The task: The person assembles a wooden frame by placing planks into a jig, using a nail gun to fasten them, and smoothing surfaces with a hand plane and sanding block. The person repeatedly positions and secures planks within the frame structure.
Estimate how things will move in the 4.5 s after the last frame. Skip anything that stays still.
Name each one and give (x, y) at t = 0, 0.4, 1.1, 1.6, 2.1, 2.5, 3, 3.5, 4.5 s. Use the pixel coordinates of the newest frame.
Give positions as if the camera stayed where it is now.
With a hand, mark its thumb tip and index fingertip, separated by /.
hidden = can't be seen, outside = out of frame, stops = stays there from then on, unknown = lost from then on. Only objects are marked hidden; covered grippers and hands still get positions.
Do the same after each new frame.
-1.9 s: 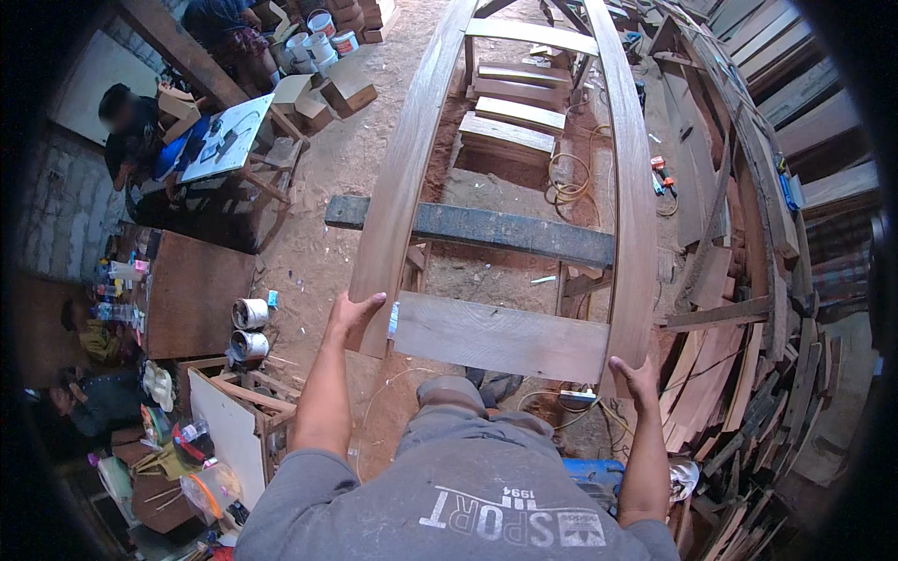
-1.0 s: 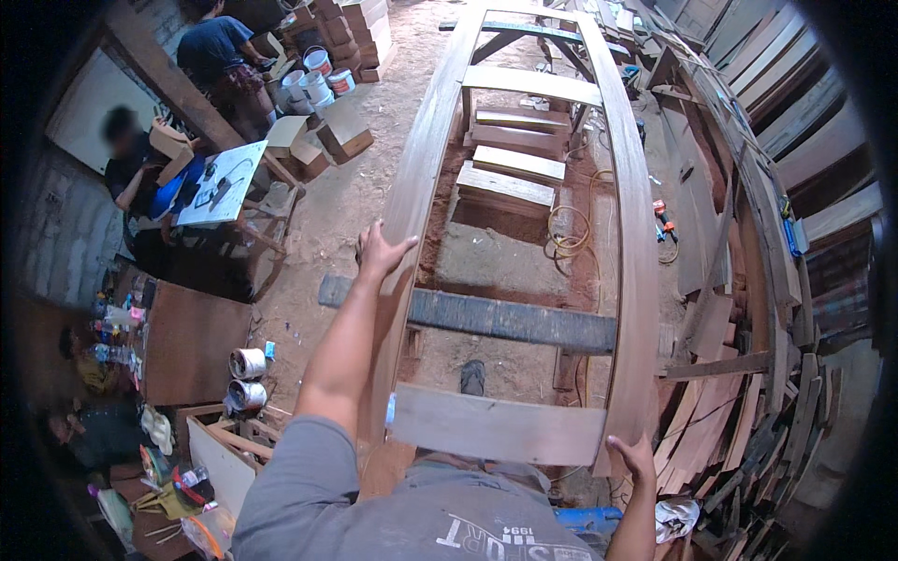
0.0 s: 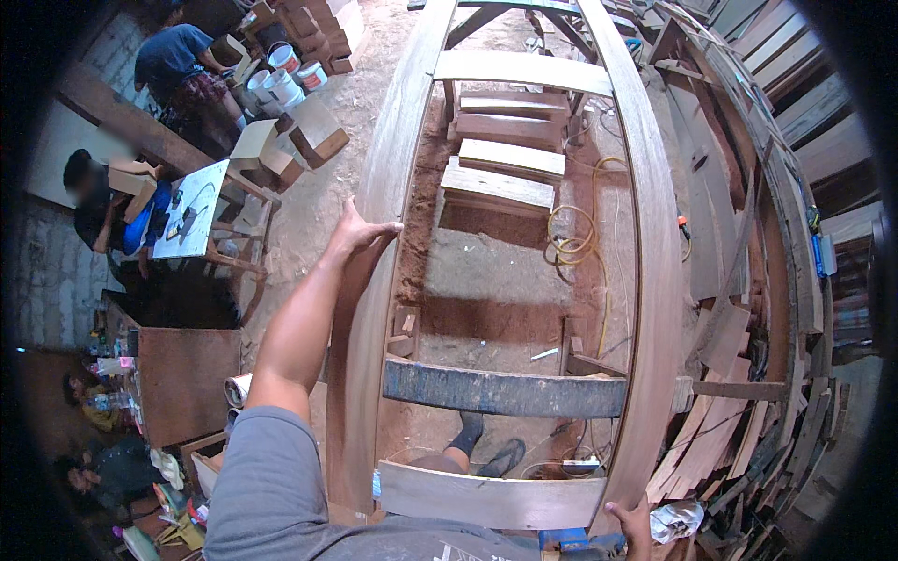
long wooden door stile: (389, 168) (379, 213) (356, 354) (360, 334) (361, 304) (336, 310) (339, 288) (339, 288) (387, 63)
long wooden door stile: (658, 224) (653, 244) (664, 300) (669, 325) (678, 302) (657, 261) (682, 198) stops
left hand: (403, 228)/(355, 195) (376, 293)/(328, 270) (337, 457)/(346, 459) (337, 450)/(345, 457) (334, 442)/(341, 451) (316, 468)/(333, 464) (295, 472)/(290, 472) (245, 369)/(248, 372) (276, 172)/(273, 177)
right hand: (606, 508)/(632, 489) (612, 497)/(633, 478) (646, 468)/(637, 455) (659, 459)/(648, 450) (666, 461)/(656, 451) (651, 448)/(658, 451) (412, 436)/(434, 426) (365, 310)/(394, 305) (369, 178)/(418, 165)

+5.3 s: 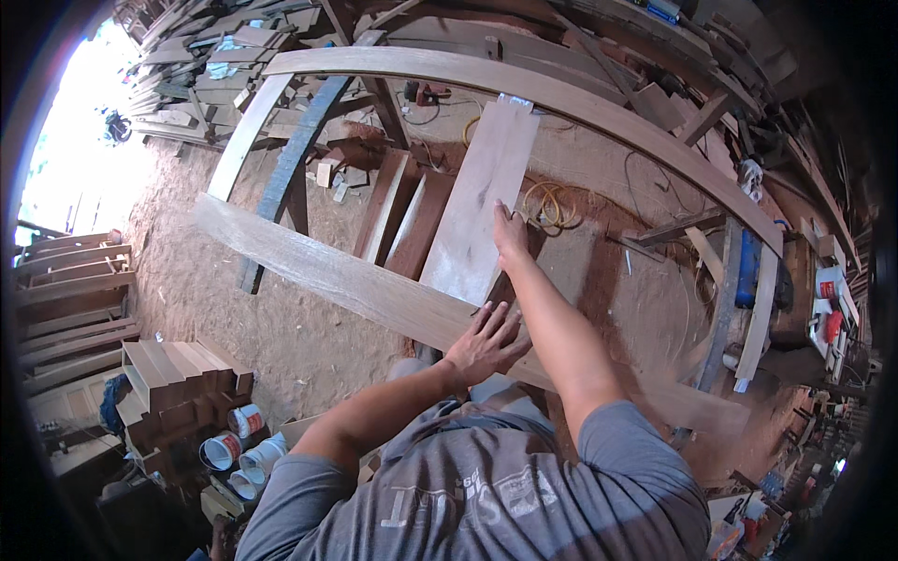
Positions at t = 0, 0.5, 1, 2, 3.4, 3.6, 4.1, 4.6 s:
long wooden door stile: (407, 307) (405, 304) (400, 308) (423, 317) (488, 376) stops
knotted wooden rail with tenons: (484, 199) (486, 202) (484, 201) (535, 207) (594, 233) (609, 233) (672, 239) (630, 142)
left hand: (508, 360)/(531, 335) (513, 366)/(526, 344) (505, 376)/(525, 353) (505, 379)/(527, 350) (545, 264)/(521, 215) (590, 230)/(561, 205) (640, 209)/(609, 200) (624, 124)/(607, 114)
right hand: (498, 202)/(504, 213) (507, 205)/(514, 216) (507, 199)/(516, 213) (555, 203)/(568, 209) (622, 248)/(612, 244) (611, 261)/(605, 253) (652, 389)/(657, 377) (668, 441)/(669, 437)

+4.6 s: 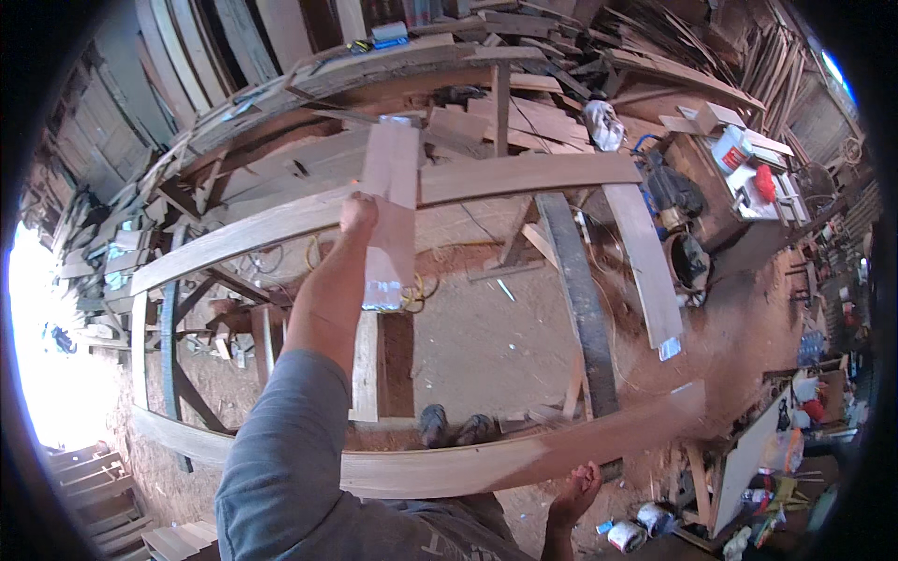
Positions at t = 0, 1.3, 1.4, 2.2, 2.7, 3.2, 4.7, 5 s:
long wooden door stile: (428, 474) (552, 432) (551, 429) (554, 435) (559, 436) (538, 428) (535, 412) (536, 408)
left hand: (384, 195)/(371, 194) (542, 454)/(533, 449) (571, 452)/(564, 447) (637, 407)/(628, 406) (638, 399)/(624, 407) (637, 386)/(627, 394) (637, 369)/(628, 377) (639, 366)/(628, 377)
right hand: (582, 473)/(589, 465) (660, 408)/(651, 405) (660, 401)/(649, 399) (659, 317)/(651, 311) (669, 314)/(658, 305) (666, 315)/(654, 305) (659, 316)/(651, 307) (673, 314)/(672, 308)

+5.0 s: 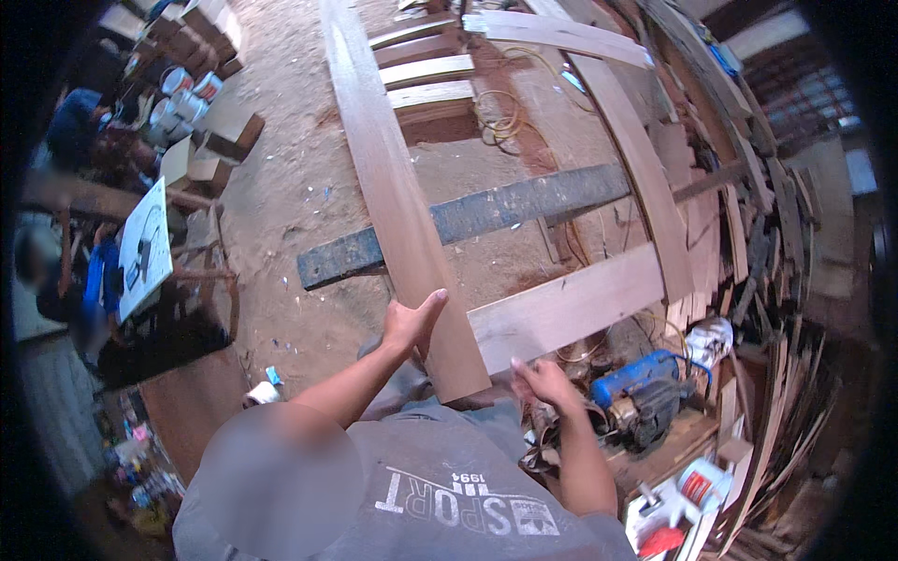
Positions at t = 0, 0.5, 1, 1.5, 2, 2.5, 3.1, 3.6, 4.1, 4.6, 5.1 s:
long wooden door stile: (389, 175) (380, 204) (380, 201) (372, 196) (362, 160) (359, 127) (356, 114) (349, 108) (349, 100) (356, 113) (347, 103)
long wooden door stile: (630, 133) (623, 126) (626, 127) (621, 126) (615, 108) (603, 80) (589, 68) (589, 68) (587, 70) (594, 81) (580, 70)
left hand: (443, 291)/(430, 292) (447, 309)/(393, 313) (455, 294)/(390, 296) (434, 274)/(364, 271) (421, 231)/(381, 213) (410, 188)/(387, 171) (401, 148)/(380, 123) (401, 153)/(375, 126) (408, 153)/(374, 137) (441, 281)/(391, 260) (418, 207)/(377, 190)
right hand: (517, 360)/(525, 366) (652, 243)/(676, 222) (652, 246)/(676, 223) (649, 249)/(672, 218) (644, 224)/(670, 197) (635, 189)/(658, 167) (549, 43)/(540, 53) (549, 43)/(542, 46) (615, 156)/(624, 148) (660, 230)/(674, 226) (617, 181)/(632, 164)

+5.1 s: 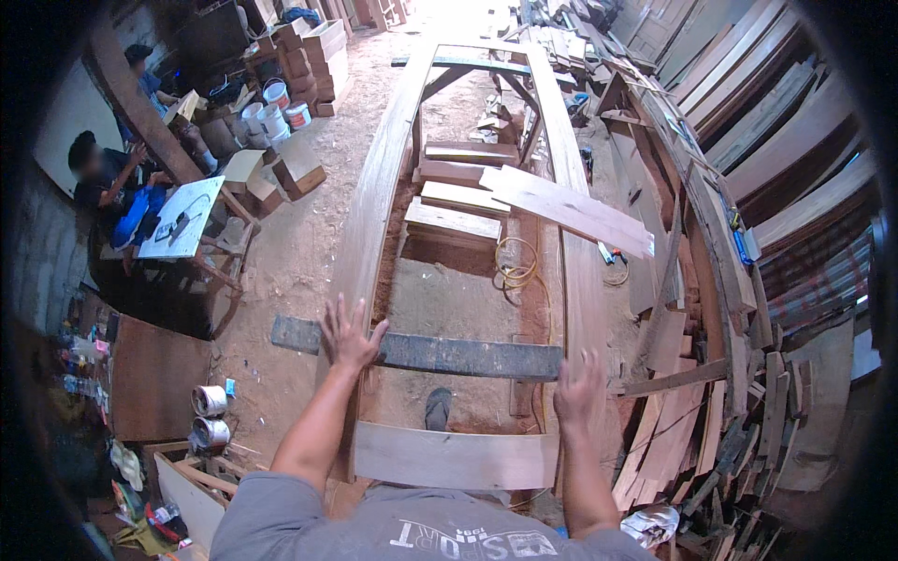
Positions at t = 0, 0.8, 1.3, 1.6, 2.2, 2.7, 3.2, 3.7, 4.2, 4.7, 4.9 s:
knotted wooden rail with tenons: (571, 210) (556, 203) (524, 189) (515, 190) (507, 194) (508, 193) (508, 193) (508, 194) (506, 197) (513, 204) (500, 216)
left hand: (384, 327)/(359, 298) (396, 289)/(368, 256) (397, 291)/(370, 257) unknown
right hand: (564, 365)/(590, 352) (547, 211)/(547, 210) (510, 203)/(517, 199) (501, 203)/(508, 202) (497, 203)/(502, 203) (499, 202)/(504, 200) (501, 201)/(506, 202) (501, 204)/(506, 202) (502, 208)/(505, 209) (503, 212)/(510, 211) (493, 226)/(500, 226)

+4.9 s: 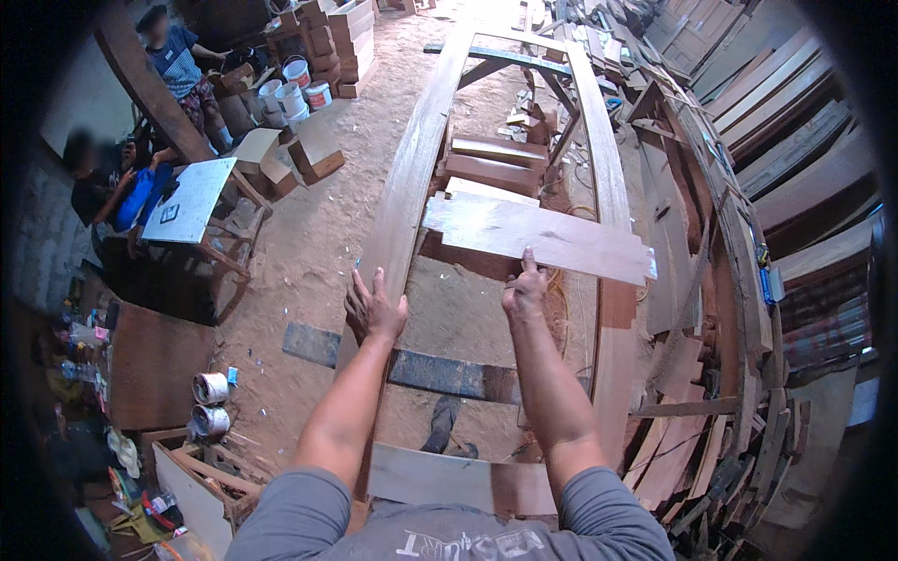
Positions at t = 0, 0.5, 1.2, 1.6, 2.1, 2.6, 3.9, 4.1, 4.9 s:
long wooden door stile: (394, 222) (384, 274) (384, 274) (384, 274) (384, 274) (396, 291) stops
knotted wooden rail with tenons: (540, 237) (518, 306) (538, 406) (520, 462) (511, 487) (504, 489) (523, 495) (524, 495) (512, 482)
left hand: (403, 299)/(377, 270) (457, 353)/(464, 351) (485, 418)/(495, 410) (463, 483)/(472, 477) (402, 523)/(402, 511) (366, 470)/(342, 437) (368, 442)/(327, 402) (372, 437)/(329, 392) (355, 448)/(327, 419)
right hand: (530, 246)/(537, 245) (503, 325)/(505, 320) (555, 430)/(553, 413) (528, 486)/(532, 470) (512, 510)/(519, 495) (502, 514)/(515, 502) (521, 522)/(529, 509) (520, 522)/(527, 510) (510, 507)/(520, 495)

